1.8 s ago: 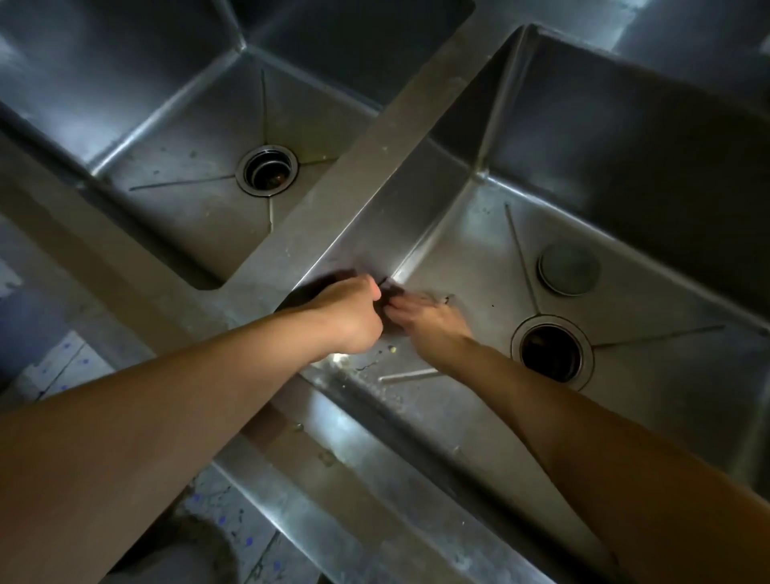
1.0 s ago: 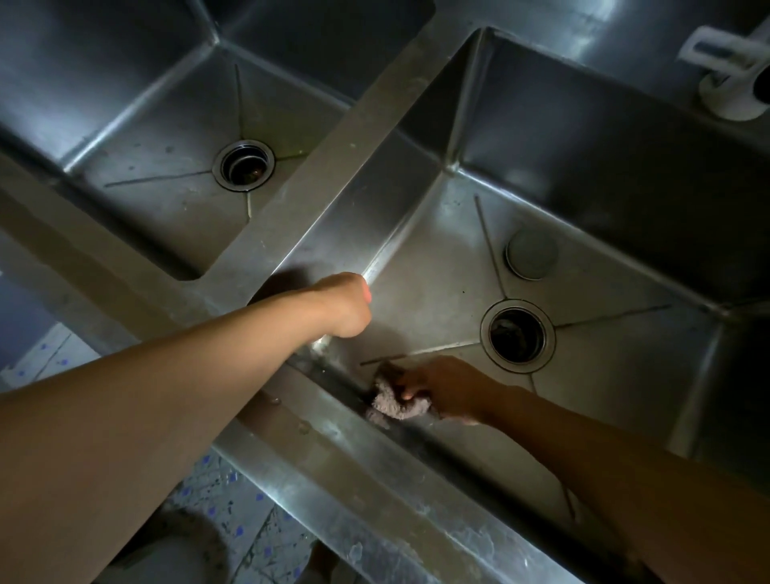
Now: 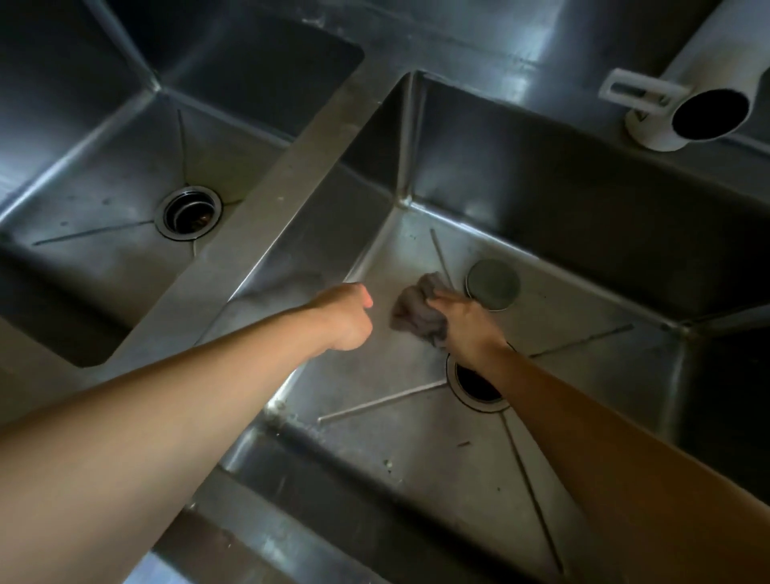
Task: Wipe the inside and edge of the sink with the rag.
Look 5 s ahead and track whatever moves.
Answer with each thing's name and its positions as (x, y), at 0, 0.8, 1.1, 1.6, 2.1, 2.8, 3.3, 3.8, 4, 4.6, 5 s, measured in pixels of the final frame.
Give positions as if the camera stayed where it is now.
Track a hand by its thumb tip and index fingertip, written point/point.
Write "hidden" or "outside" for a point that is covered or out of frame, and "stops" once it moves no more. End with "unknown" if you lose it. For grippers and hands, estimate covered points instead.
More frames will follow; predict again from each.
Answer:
brownish-gray rag: (420, 309) (489, 339) (537, 315) (564, 298) (550, 283) (486, 242) (483, 251) (529, 293) (469, 306) (538, 316) (521, 274)
round gray-green drain lid: (492, 284) (492, 284) (492, 284) (490, 285) (437, 265) (408, 276) stops
left hand: (359, 327)/(368, 305) (445, 313)/(444, 278) (483, 295)/(474, 263) (478, 271)/(462, 266) (431, 267)/(426, 260) (401, 262)/(384, 240) (418, 256)/(417, 233) (427, 296)/(430, 275) (416, 305)/(417, 283) (451, 296)/(458, 276) (478, 277)/(489, 259)
right hand: (436, 329)/(420, 309) (523, 364)/(488, 339) (570, 331)/(540, 297) (594, 322)/(578, 290) (583, 309)/(558, 284) (499, 255)/(499, 241) (471, 260)/(461, 234) (520, 310)/(512, 280) (460, 324)/(444, 301) (521, 332)/(516, 302) (517, 286)/(511, 257)

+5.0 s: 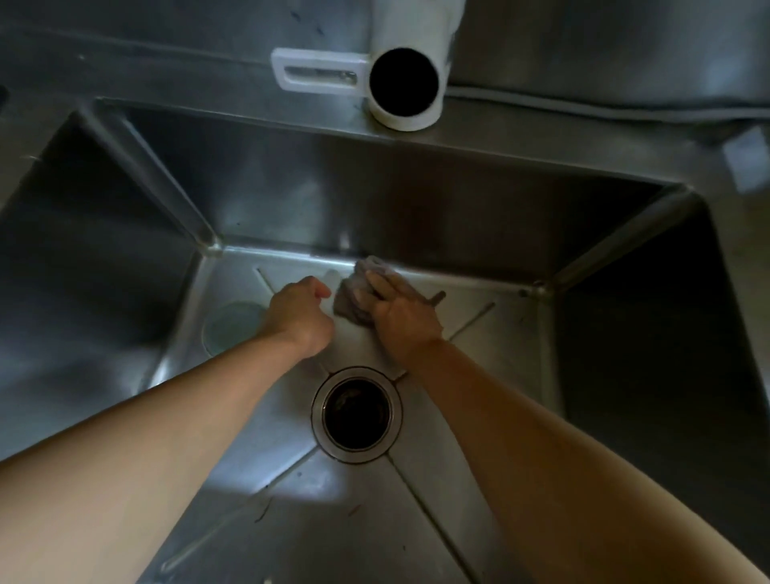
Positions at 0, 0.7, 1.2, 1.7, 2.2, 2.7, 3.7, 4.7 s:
brownish-gray rag: (367, 290) (482, 341) (509, 298) (421, 394) (505, 323) (509, 388) (441, 399) (505, 348)
left hand: (314, 314)/(325, 286) (377, 328)/(387, 303) (396, 323)/(406, 303) (370, 370)/(383, 347) (383, 374)/(397, 352) (420, 371)/(437, 346) (406, 384)/(415, 360) (469, 331)/(475, 307)
right hand: (366, 306)/(352, 275) (497, 361)/(496, 357) (529, 309)/(528, 303) (427, 435)/(428, 403) (526, 337)/(526, 322) (516, 407)/(518, 390) (443, 446)/(448, 416) (510, 362)/(508, 351)

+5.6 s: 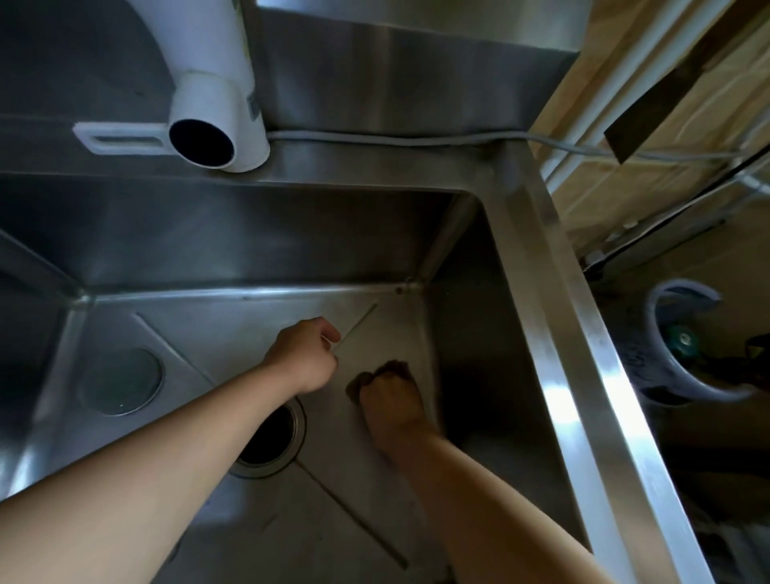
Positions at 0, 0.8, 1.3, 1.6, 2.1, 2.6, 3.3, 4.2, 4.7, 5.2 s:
brownish-gray rag: (379, 379) (386, 522) (408, 501) (405, 535) (313, 549) (309, 443) (421, 553) (255, 558) (282, 525) (212, 501)
left hand: (329, 355)/(338, 333) (305, 453)/(319, 424) (298, 486)/(307, 457) (307, 497)/(316, 466) (232, 510)/(243, 480) (219, 504)/(239, 474) (293, 537)/(299, 502) (147, 578)/(163, 540) (121, 574)/(137, 537) (86, 566)/(113, 524)
right hand: (374, 391)/(373, 391) (382, 521)/(364, 487) (397, 493)/(395, 462) (408, 558)/(411, 510) (319, 526)/(319, 496) (319, 459)/(307, 411) (411, 561)/(417, 566) (255, 557)/(254, 521) (298, 523)/(275, 485) (225, 487)/(199, 461)

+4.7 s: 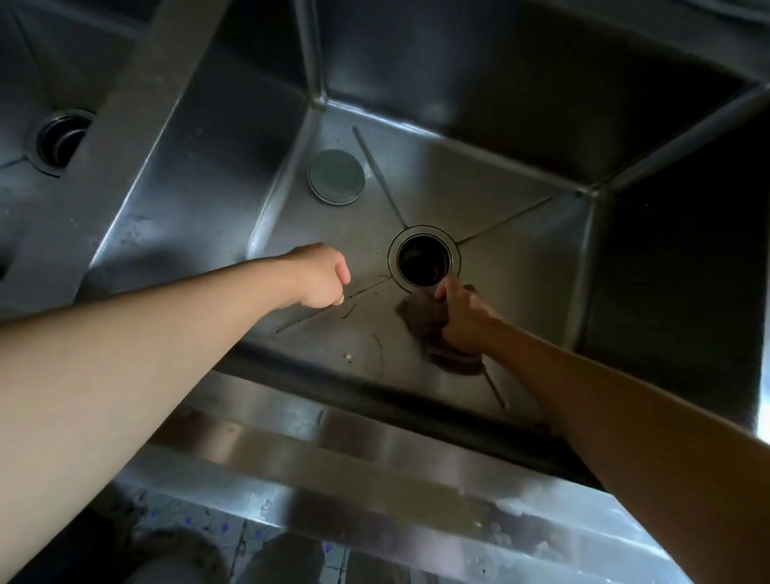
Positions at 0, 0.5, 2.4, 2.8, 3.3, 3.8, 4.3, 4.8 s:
brownish-gray rag: (433, 326) (393, 285) (241, 335) (338, 357) (375, 299) (407, 313) (392, 336) (367, 355)
left hand: (341, 295)/(348, 281) (318, 282)/(330, 267) (238, 271)/(248, 261) (275, 281)/(292, 281) (283, 278)/(303, 277) (301, 289)/(316, 276) (314, 291)/(318, 292) (315, 296)/(318, 292)
right hand: (449, 329)/(434, 298) (407, 279)/(389, 254) (265, 329)/(218, 325) (350, 355)/(323, 361) (396, 302)/(363, 292) (434, 307)/(395, 293) (406, 352)/(378, 315) (397, 360)/(347, 329)

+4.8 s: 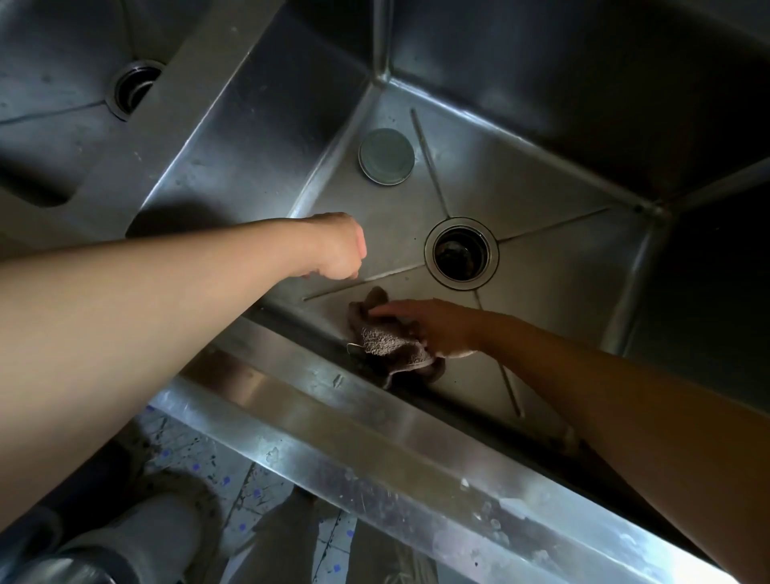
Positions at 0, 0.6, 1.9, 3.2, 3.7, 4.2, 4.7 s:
brownish-gray rag: (389, 337) (366, 347) (438, 377) (419, 368) (424, 376) (425, 350) (455, 287)
left hand: (348, 269)/(351, 266) (352, 273)/(350, 267) (385, 300)/(395, 291) (377, 283)/(385, 269) (376, 278)/(382, 273) (371, 259)/(369, 259) (327, 222)/(337, 208)
right hand: (417, 348)/(373, 309) (379, 364)/(343, 336) (471, 391)/(439, 378) (445, 370)/(410, 363) (451, 379)/(416, 367) (467, 345)/(406, 326) (513, 301)/(413, 245)

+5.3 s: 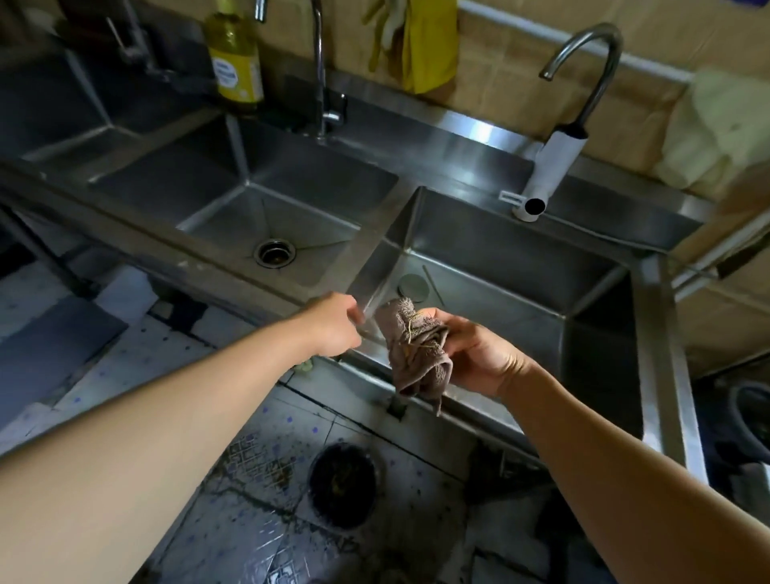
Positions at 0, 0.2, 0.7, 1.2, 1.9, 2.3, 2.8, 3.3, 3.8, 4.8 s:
brownish-gray rag: (415, 349) (370, 405) (358, 491) (351, 483) (350, 479) (346, 485) (350, 489) (341, 496) (325, 495) (507, 318)
left hand: (358, 339)/(364, 324) (309, 398)/(314, 382) (304, 499)/(311, 480) (318, 487)/(322, 474) (312, 487)/(318, 476) (316, 493)/(321, 480) (317, 494)/(322, 481) (308, 504)/(316, 486) (279, 496)/(284, 472) (419, 316)/(426, 300)
right hand: (437, 361)/(403, 329) (391, 422)/(354, 393) (378, 506)/(354, 480) (349, 486)/(350, 471) (357, 488)/(353, 478) (355, 490)/(349, 481) (356, 479)/(356, 478) (354, 487)/(353, 481) (346, 483)/(343, 454) (536, 306)/(523, 280)

